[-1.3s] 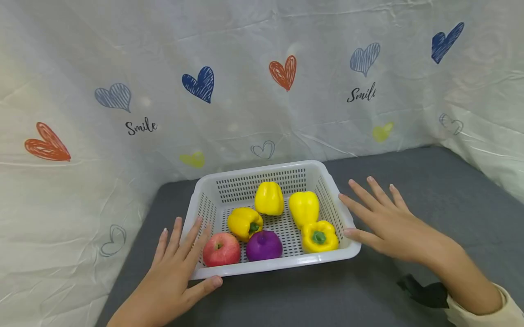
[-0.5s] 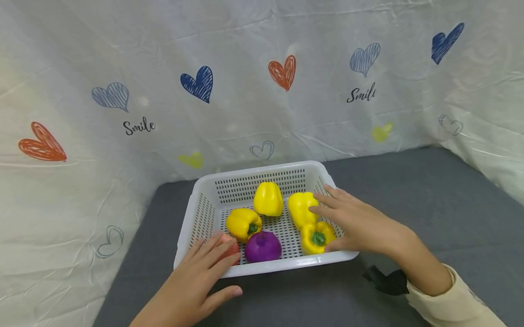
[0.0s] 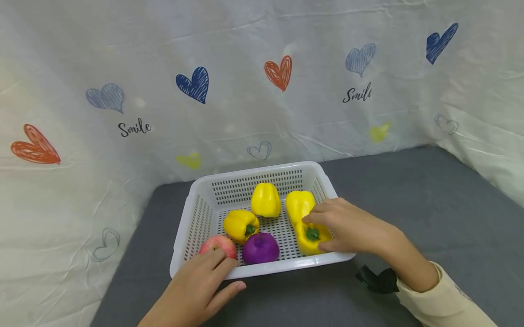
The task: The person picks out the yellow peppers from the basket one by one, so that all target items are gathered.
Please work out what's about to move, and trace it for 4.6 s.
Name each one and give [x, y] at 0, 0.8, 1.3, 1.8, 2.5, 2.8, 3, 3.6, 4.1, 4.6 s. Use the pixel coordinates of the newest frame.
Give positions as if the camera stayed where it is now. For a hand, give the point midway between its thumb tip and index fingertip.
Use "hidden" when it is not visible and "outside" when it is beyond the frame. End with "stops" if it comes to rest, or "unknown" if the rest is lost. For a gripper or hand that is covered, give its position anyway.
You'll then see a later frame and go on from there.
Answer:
yellow bell pepper: [313, 238] [307, 236] [308, 234] [318, 223] [336, 201] [348, 196] [351, 194] [360, 189] [358, 194] [354, 197]
right hand: [309, 239] [303, 239] [303, 235] [315, 222] [335, 204] [346, 197] [349, 195] [358, 188] [355, 193] [350, 197]

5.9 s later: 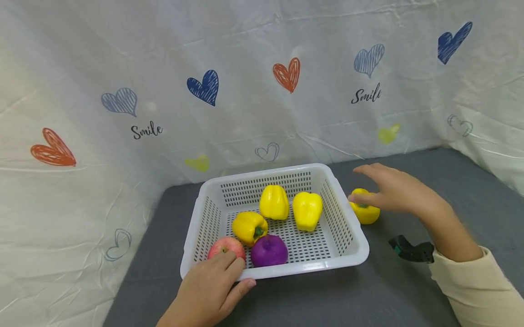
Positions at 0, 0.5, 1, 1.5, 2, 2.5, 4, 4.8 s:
yellow bell pepper: [307, 211] [307, 211] [305, 212] [304, 218] [308, 236] [308, 236] [308, 230] [323, 217]
right hand: [350, 187] [315, 196] [300, 207] [299, 220] [296, 245] [296, 241] [292, 226] [317, 216]

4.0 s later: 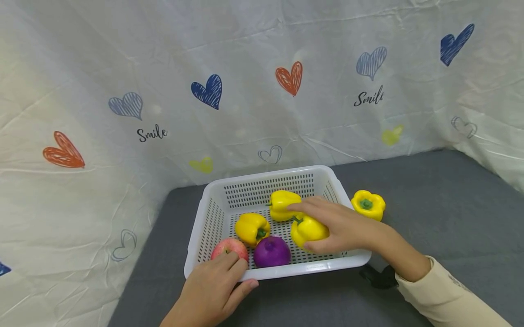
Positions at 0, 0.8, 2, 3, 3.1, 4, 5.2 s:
yellow bell pepper: [309, 233] [324, 220] [339, 217] [351, 213] [356, 210] [378, 207] [411, 190]
right hand: [293, 228] [318, 219] [339, 210] [347, 208] [349, 207] [374, 210] [400, 199]

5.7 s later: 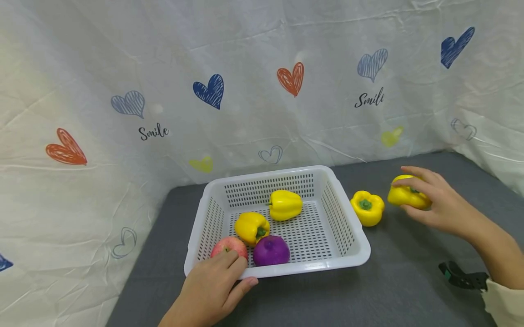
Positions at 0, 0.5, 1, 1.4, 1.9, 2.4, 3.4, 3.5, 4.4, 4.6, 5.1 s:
yellow bell pepper: [409, 193] [401, 199] stops
yellow bell pepper: [286, 205] [286, 205] [286, 205] [286, 205] [286, 205] [286, 205] [286, 205] [286, 203] [291, 213] [295, 219] [304, 226]
right hand: [398, 200] [391, 197] [388, 198] [388, 198] [373, 184] [344, 175] [280, 197] [276, 205] [279, 219] [280, 225] [283, 236]

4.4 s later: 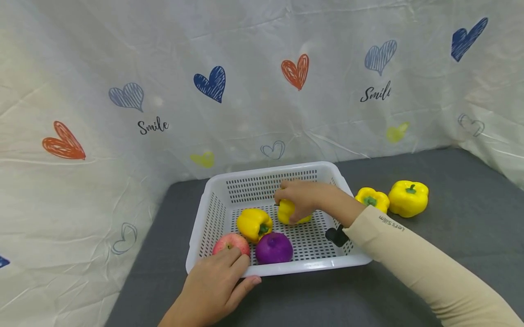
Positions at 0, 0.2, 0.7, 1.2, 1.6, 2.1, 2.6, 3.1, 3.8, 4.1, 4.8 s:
yellow bell pepper: [294, 212] [297, 218] [307, 225] [309, 226] [310, 230] [308, 227] [310, 223] [312, 222] [324, 222] [334, 222] [361, 226]
right hand: [281, 216] [282, 223] [285, 234] [291, 234] [292, 239] [288, 237] [291, 233] [295, 233] [301, 225] [314, 227] [339, 231]

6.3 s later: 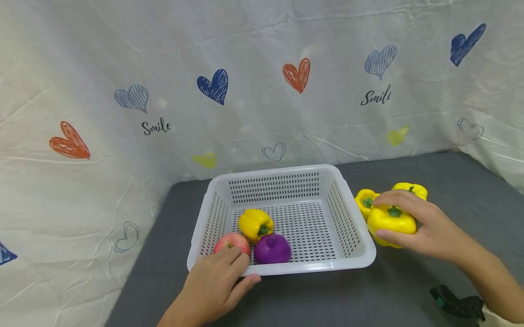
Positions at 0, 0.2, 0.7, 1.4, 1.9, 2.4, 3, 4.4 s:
yellow bell pepper: [392, 224] [392, 225] [384, 232] stops
right hand: [376, 222] [375, 223] [367, 235] [365, 233] [367, 232] [368, 232] [367, 232] [310, 204]

